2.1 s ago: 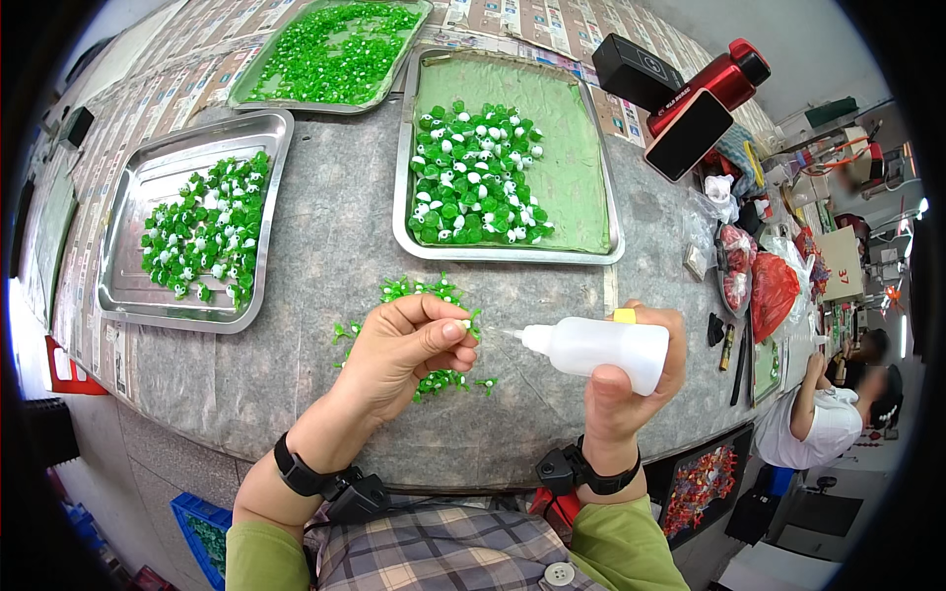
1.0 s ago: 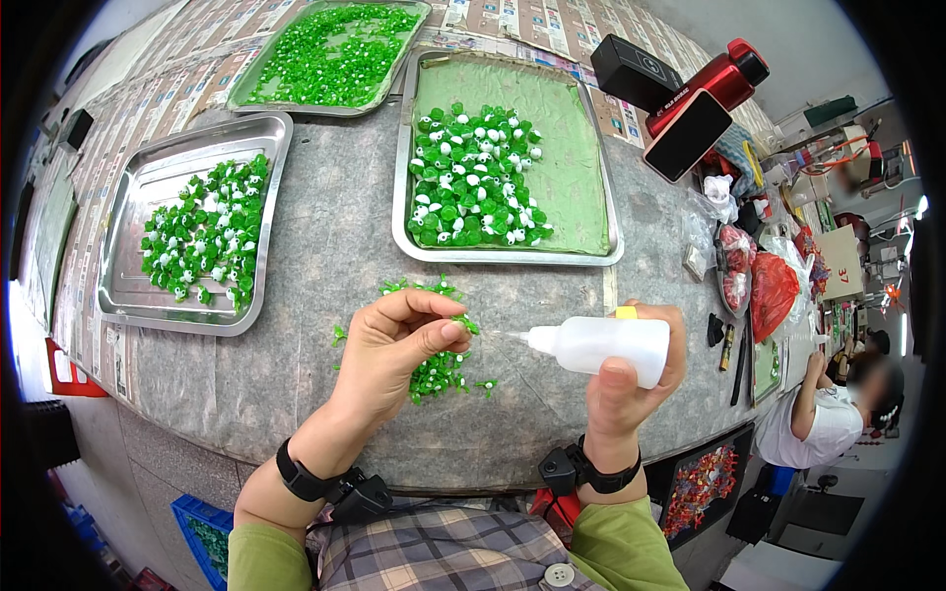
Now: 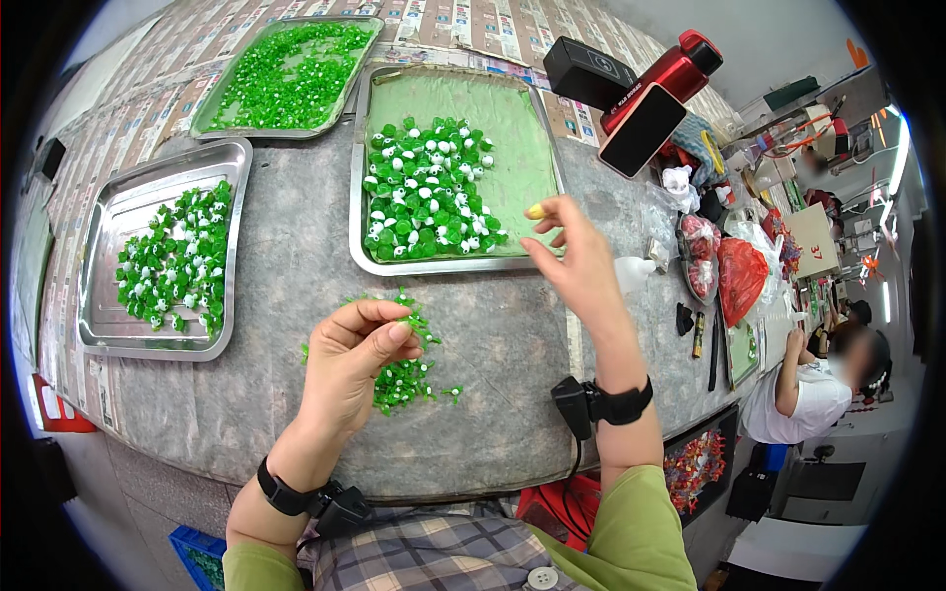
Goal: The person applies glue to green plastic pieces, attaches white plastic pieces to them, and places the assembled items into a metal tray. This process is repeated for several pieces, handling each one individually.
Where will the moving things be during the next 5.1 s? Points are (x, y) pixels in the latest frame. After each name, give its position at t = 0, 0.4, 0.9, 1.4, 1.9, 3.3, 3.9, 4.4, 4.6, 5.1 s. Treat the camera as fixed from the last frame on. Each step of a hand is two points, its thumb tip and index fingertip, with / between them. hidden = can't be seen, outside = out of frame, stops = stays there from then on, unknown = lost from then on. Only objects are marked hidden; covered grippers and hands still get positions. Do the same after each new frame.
white plastic glue bottle: (631, 273) (631, 273) (631, 273) (631, 273) (631, 273) (631, 273) (642, 268) (578, 312) (556, 340) (535, 338)
small green plastic stem piece: (411, 321) (422, 335) (433, 345) (427, 333) (430, 338) hidden hidden hidden hidden hidden
small green plastic stem piece: hidden hidden hidden hidden hidden (435, 336) (418, 322) (420, 326) stops
white and green plastic panda piece: hidden (489, 275) (441, 332) (454, 328) (443, 337) hidden hidden hidden hidden hidden
left hand: (399, 326)/(402, 313) (406, 335)/(412, 323) (422, 348)/(425, 334) (416, 337)/(416, 323) (424, 345)/(421, 332) (426, 345)/(431, 326) (402, 327)/(409, 314) (404, 329)/(411, 320) stops
right hand: (536, 241)/(553, 213) (499, 285)/(506, 239) (457, 343)/(460, 290) (463, 336)/(456, 317) (455, 348)/(454, 329) (485, 329)/(491, 317) (624, 272)/(640, 254) (580, 347)/(607, 277) (555, 378)/(592, 297) (515, 374)/(568, 301)

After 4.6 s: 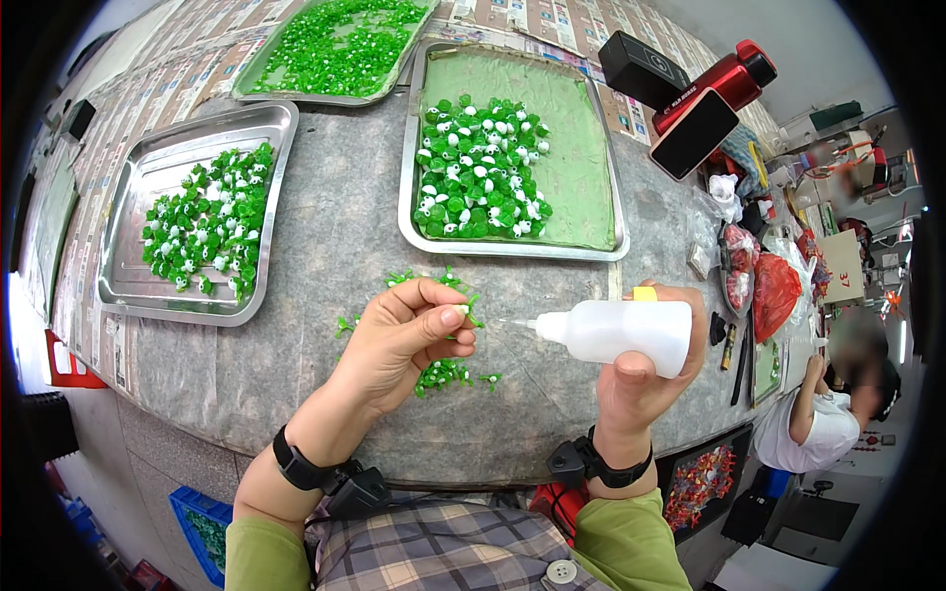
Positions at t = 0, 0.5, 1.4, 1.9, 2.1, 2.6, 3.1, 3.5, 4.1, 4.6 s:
white plastic glue bottle: (621, 334) (601, 330) (613, 333) (689, 261) (680, 253) (669, 272) stops
small green plastic stem piece: (469, 309) (472, 310) (470, 312) (462, 305) (462, 301) (464, 303) (462, 301) (473, 313) (474, 315) (478, 334)
white and green plastic panda piece: hidden hidden hidden hidden hidden hidden (556, 209) (494, 311) (489, 316) (490, 333)
left hand: (450, 308)/(457, 302) (454, 310)/(461, 304) (454, 311)/(454, 293) (449, 306)/(450, 292) (445, 304)/(448, 290) (446, 303)/(450, 291) (444, 303)/(451, 291) (457, 309)/(463, 297) (465, 321)/(466, 310) (468, 341)/(466, 330)
right hand: (614, 373)/(650, 294) (571, 365)/(627, 295) (607, 365)/(639, 299) (686, 277)/(693, 252) (671, 258)/(682, 241) (641, 230)/(656, 214) (559, 219)/(563, 209) (506, 322)/(504, 290) (501, 331)/(500, 306) (500, 334)/(484, 314)

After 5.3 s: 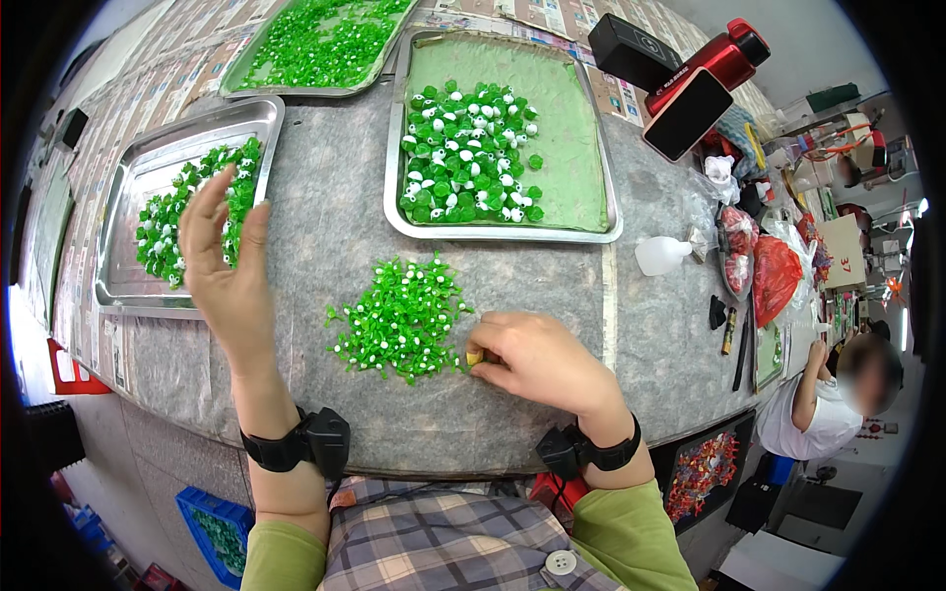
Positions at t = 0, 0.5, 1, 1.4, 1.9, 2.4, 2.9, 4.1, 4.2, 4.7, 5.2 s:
white plastic glue bottle: (661, 256) (661, 256) (661, 256) (670, 250) (619, 289) (583, 310) (588, 302) (671, 233) (683, 236) (673, 256) (673, 256)
small green plastic stem piece: (471, 365) (493, 298) (415, 264) (440, 286) (450, 294) (453, 295) (453, 292) (445, 287) (442, 285) stops
left hand: (258, 205)/(243, 182) (469, 319)/(464, 294) (411, 269)/(423, 259) (419, 283)/(434, 268) (433, 291)/(441, 285) (436, 293)/(444, 287) (434, 289)/(441, 292) (431, 288)/(433, 273) (427, 287)/(429, 273) (426, 289)/(428, 275) (422, 282)/(427, 270)
right hand: (481, 362)/(487, 343) (508, 305)/(503, 290) (723, 253)/(740, 247) (654, 254)/(664, 239) (611, 335)/(653, 265) (560, 349)/(620, 275) (579, 337)/(626, 275) (673, 247)/(684, 226) (672, 244)/(684, 222) (681, 217)/(711, 198) (549, 173)/(557, 156)

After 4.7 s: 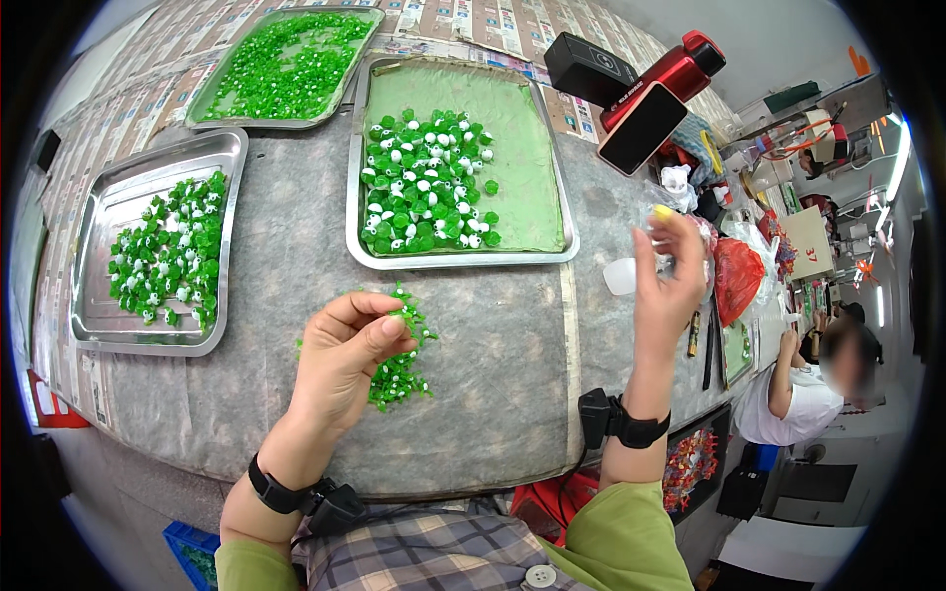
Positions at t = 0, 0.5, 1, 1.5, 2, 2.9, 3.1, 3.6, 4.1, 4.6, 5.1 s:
white plastic glue bottle: (622, 276) (622, 276) (622, 276) (622, 276) (622, 276) (622, 276) (622, 276) (630, 276) (591, 312) (539, 343) (551, 333)
small green plastic stem piece: (406, 315) (405, 311) (428, 322) (425, 334) (430, 343) hidden hidden hidden hidden hidden hidden
small green plastic stem piece: hidden hidden hidden hidden hidden (433, 331) (418, 333) (424, 335) (414, 322) stops
white and green plastic panda piece: (491, 188) (508, 179) (447, 317) (439, 332) (443, 337) hidden hidden hidden hidden hidden hidden
left hand: (394, 320)/(395, 306) (390, 314)/(394, 301) (409, 321)/(414, 309) (419, 340)/(417, 327) (425, 351)/(419, 340) (417, 335)/(416, 318) (413, 338)/(415, 326) (410, 335)/(413, 321) (396, 319)/(405, 310) stops
right hand: (640, 233)/(670, 213) (509, 198)/(517, 180) (457, 335)/(454, 300) (450, 344)/(442, 311) (453, 344)/(437, 320) (451, 337)/(462, 324) (509, 305)/(519, 281) (619, 276)/(633, 264) (590, 346)/(618, 280) (515, 377)/(577, 306) (553, 364)/(584, 296)

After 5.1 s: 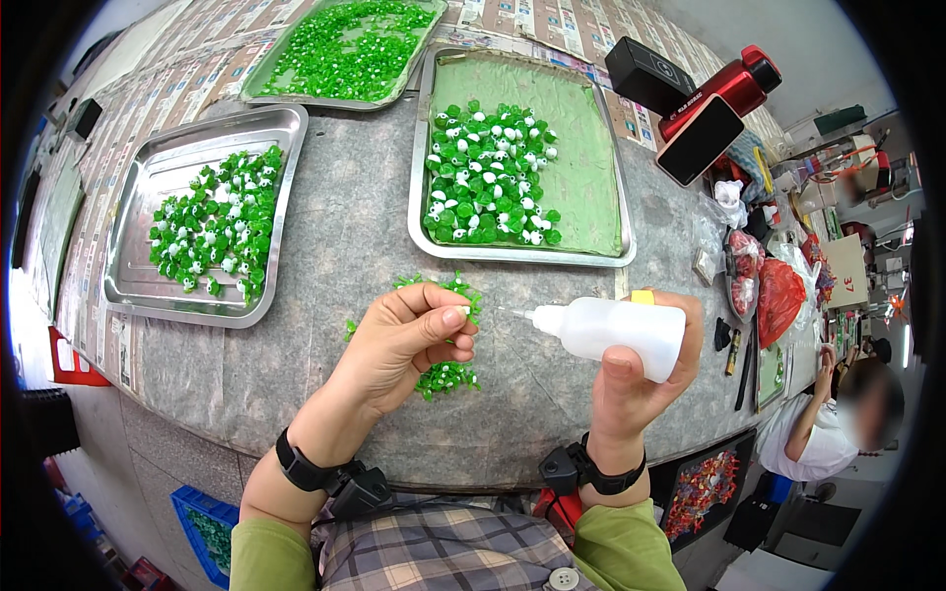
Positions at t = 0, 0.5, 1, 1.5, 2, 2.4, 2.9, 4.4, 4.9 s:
white plastic glue bottle: (616, 332) (619, 340) (627, 332) (681, 275) stops
white and green plastic panda piece: (551, 238) (551, 238) (551, 238) (551, 238) (551, 238) (567, 217) (493, 320) (491, 321) hidden
right hand: (614, 364)/(642, 300) (611, 367)/(646, 307) (624, 349)/(651, 301) (674, 275)/(687, 261) (595, 230)/(596, 208) (570, 227)/(575, 206) (511, 326)/(503, 301) (503, 325)/(487, 303) (460, 352)/(461, 331)

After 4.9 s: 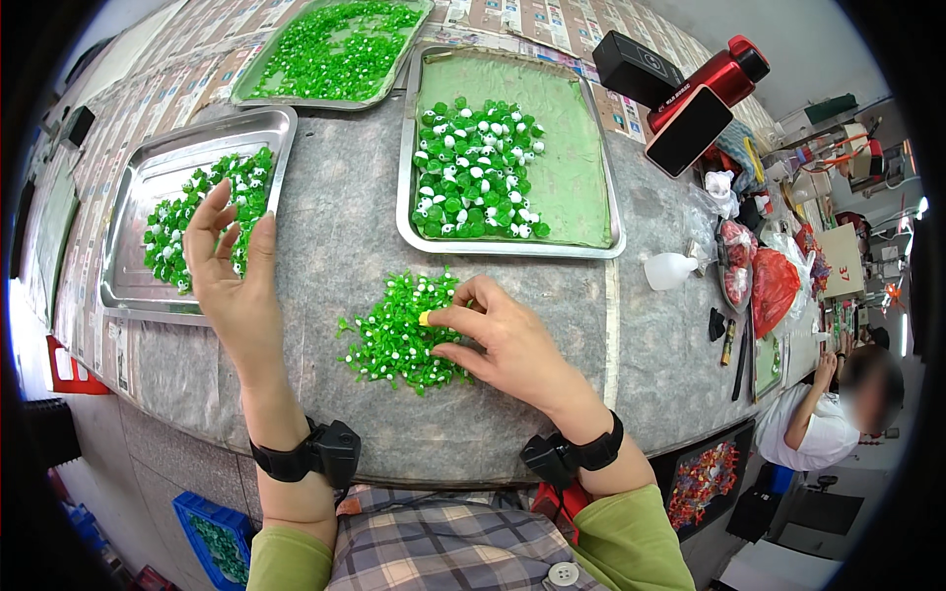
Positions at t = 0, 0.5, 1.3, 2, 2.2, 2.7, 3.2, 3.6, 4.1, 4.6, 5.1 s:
white plastic glue bottle: (668, 270) (668, 270) (668, 270) (668, 270) (668, 270) (668, 270) (668, 270) (668, 270) (693, 257) (619, 319) (591, 322)
small green plastic stem piece: hidden hidden hidden (495, 282) (484, 298) (480, 323) (477, 317) (443, 291) (451, 295) (457, 300) hidden
left hand: (263, 217)/(230, 192) (374, 252)/(358, 214) (388, 261)/(382, 233) (413, 279)/(410, 253) (464, 323)/(462, 294) (467, 326)/(467, 319) (470, 316)/(476, 305) (432, 290)/(446, 276) (435, 297)/(445, 285) (439, 298)/(447, 289) unknown
right hand: (451, 345)/(451, 324) (463, 320)/(458, 300) (475, 279)/(464, 264) (502, 287)/(506, 277) (499, 306)/(502, 289) (501, 312)/(490, 291) (493, 323)/(500, 308) (713, 271)/(730, 265) (684, 257)/(687, 235) (608, 361)/(655, 280) (561, 363)/(622, 286)

